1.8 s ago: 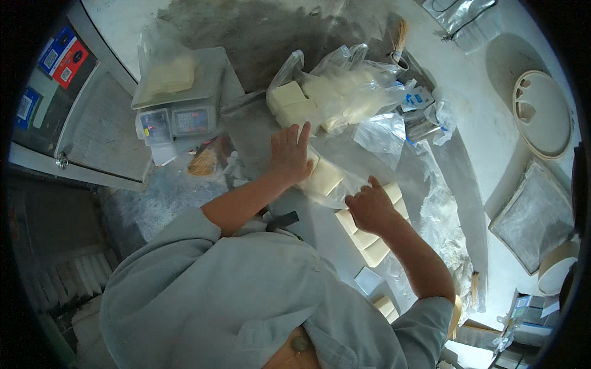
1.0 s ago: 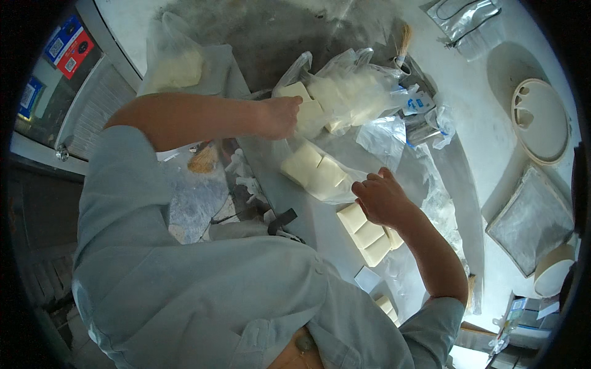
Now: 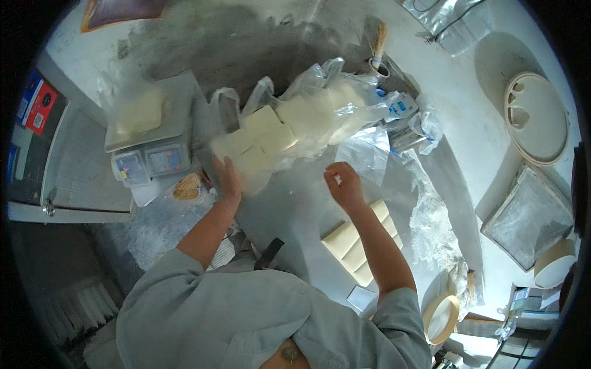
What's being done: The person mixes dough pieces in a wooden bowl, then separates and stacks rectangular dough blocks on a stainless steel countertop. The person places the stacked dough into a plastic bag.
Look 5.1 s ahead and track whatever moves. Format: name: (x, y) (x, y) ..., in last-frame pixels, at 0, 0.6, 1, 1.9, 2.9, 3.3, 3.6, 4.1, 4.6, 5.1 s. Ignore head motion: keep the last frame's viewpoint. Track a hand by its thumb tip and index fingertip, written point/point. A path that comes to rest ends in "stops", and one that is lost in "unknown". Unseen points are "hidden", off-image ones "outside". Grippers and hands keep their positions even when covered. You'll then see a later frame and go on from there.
clear plastic bag filled with dough stacks: (240, 155) (252, 148) (262, 142) stops
thin clear plastic bag: (363, 152) (364, 152) (364, 157) (368, 171) (400, 185) (352, 181) (367, 178) (381, 214) (356, 217) (290, 235)
left hand: (225, 159)/(214, 154) (246, 147)/(237, 136) (255, 186)/(247, 180) (358, 140)/(356, 142) unknown
right hand: (327, 177)/(330, 170) (360, 166)/(363, 165) (358, 171)/(361, 170) (381, 191)/(382, 192) (376, 167)/(392, 153) (363, 216)/(366, 213) (382, 215)/(380, 215) (393, 231)/(389, 231) (382, 241)/(376, 238) (318, 268)/(320, 271)

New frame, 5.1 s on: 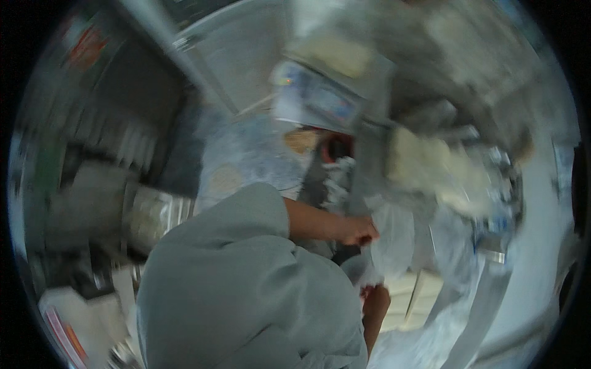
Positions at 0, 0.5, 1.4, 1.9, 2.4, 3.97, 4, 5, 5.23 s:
thin clear plastic bag: (388, 242) (358, 270) (367, 283) (394, 266) (388, 278) (398, 223) stops
rectangular stack of dough sheets: (425, 319) (425, 319) (425, 319) (425, 319) (425, 319) (425, 319) (425, 319) (406, 331) (406, 333)
left hand: (384, 238)/(378, 238) (379, 251)/(362, 259) (401, 268)/(384, 274) (401, 250)/(391, 245) (394, 244)/(409, 241) (427, 310)/(424, 312) (424, 313)/(423, 314) (417, 324)/(412, 323) (419, 325)/(411, 324)
right hand: (377, 285)/(376, 289) (375, 257)/(371, 261) (396, 275)/(390, 280) (421, 279)/(418, 283) (417, 286)/(416, 286) (416, 325)/(420, 324) (417, 324)/(421, 324) (413, 329)/(408, 331) (417, 332)/(409, 331)

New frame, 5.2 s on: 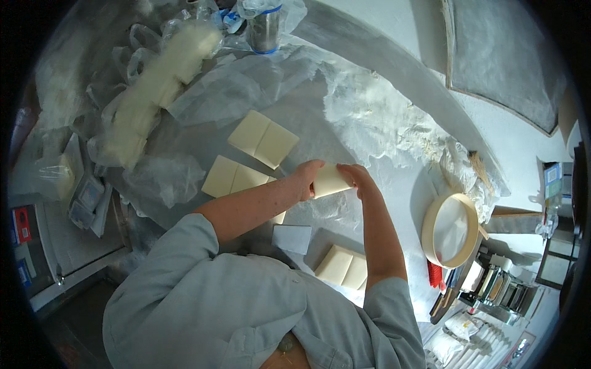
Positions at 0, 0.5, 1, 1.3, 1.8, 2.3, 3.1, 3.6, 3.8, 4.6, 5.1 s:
thin clear plastic bag: (166, 179) (166, 179) (166, 179) (166, 179) (166, 179) (166, 179) (166, 179) (166, 179) (166, 179) (166, 179) (181, 167)
rectangular stack of dough sheets: (331, 180) (351, 164) (355, 170) (357, 165) (358, 165) (346, 169) (339, 179) (349, 177) (355, 179) (244, 219) (152, 212)
left hand: (323, 162)/(323, 169) (319, 140)/(344, 153) (331, 144)/(348, 151) (331, 144)/(343, 150) (353, 154)/(358, 154) (334, 146)/(352, 151) (324, 146)/(347, 156) (331, 151)/(347, 160) (331, 153)/(346, 163) (238, 213)/(246, 196) (145, 171)/(142, 166)
right hand: (340, 163)/(342, 169) (344, 156)/(350, 151) (345, 157)/(351, 156) (377, 151)/(369, 142) (373, 141)/(364, 147) (396, 176)/(370, 161) (352, 156)/(346, 159) (363, 159)/(354, 158) (379, 159)/(365, 156) (263, 207)/(249, 192) (153, 197)/(159, 194)

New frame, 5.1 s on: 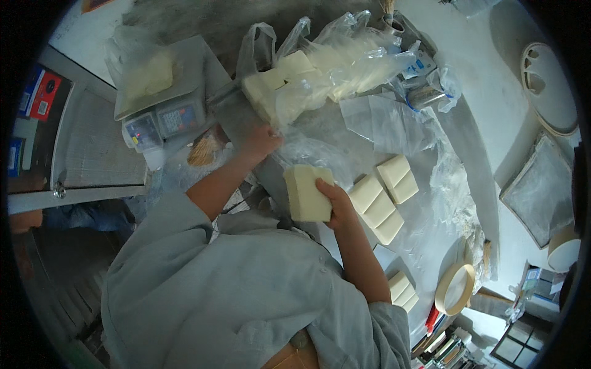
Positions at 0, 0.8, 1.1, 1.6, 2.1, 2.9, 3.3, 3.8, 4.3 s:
thin clear plastic bag: (309, 155) (284, 143) (299, 161) (294, 157) (301, 165) stops
rectangular stack of dough sheets: (308, 193) (322, 159) (323, 167) (313, 162) (318, 169) stops
rectangular stack of dough sheets: (389, 227) (389, 227) (389, 227) (389, 227) (389, 227) (392, 240) (428, 243) (436, 232) (442, 231)
left hand: (279, 138)/(271, 130) (307, 165)/(316, 164) (306, 140)/(307, 145) (311, 130)/(321, 141) (313, 168)/(307, 163) (392, 243)/(385, 234) (432, 239)/(427, 227) (439, 208)/(444, 222) (440, 213)/(442, 223)
right hand: (322, 181)/(313, 177) (314, 156)/(328, 150) (323, 163)/(333, 157) (320, 155)/(320, 147) (346, 191)/(347, 184) (389, 240)/(389, 228) (437, 239)/(428, 230) (440, 222)/(436, 221) (449, 226)/(445, 221)

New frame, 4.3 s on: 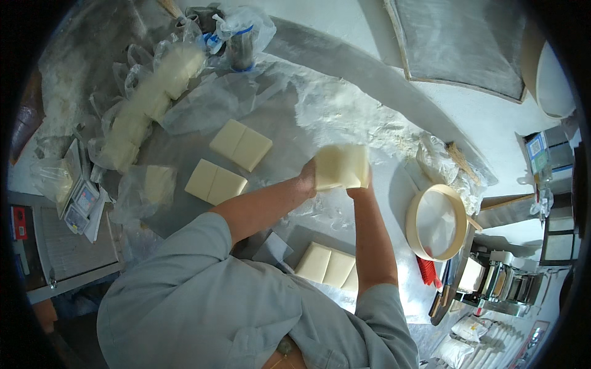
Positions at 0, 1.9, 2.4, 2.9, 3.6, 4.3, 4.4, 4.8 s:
rectangular stack of dough sheets: (342, 167) (332, 184) (361, 181) (320, 221) (188, 241) (151, 219) (138, 197) (100, 168)
left hand: (325, 148)/(341, 157) (319, 150)/(337, 161) (337, 169)/(345, 165) (307, 227)/(307, 191) (162, 208)/(181, 212) (149, 212)/(160, 207) (135, 190)/(146, 184) (102, 167)/(112, 161)
right hand: (351, 155)/(346, 153) (337, 160)/(333, 163) (369, 165)/(354, 162) (328, 187)/(305, 183) (214, 202)/(219, 191) (146, 197)/(161, 186) (135, 178)/(150, 163) (138, 152)/(122, 163)

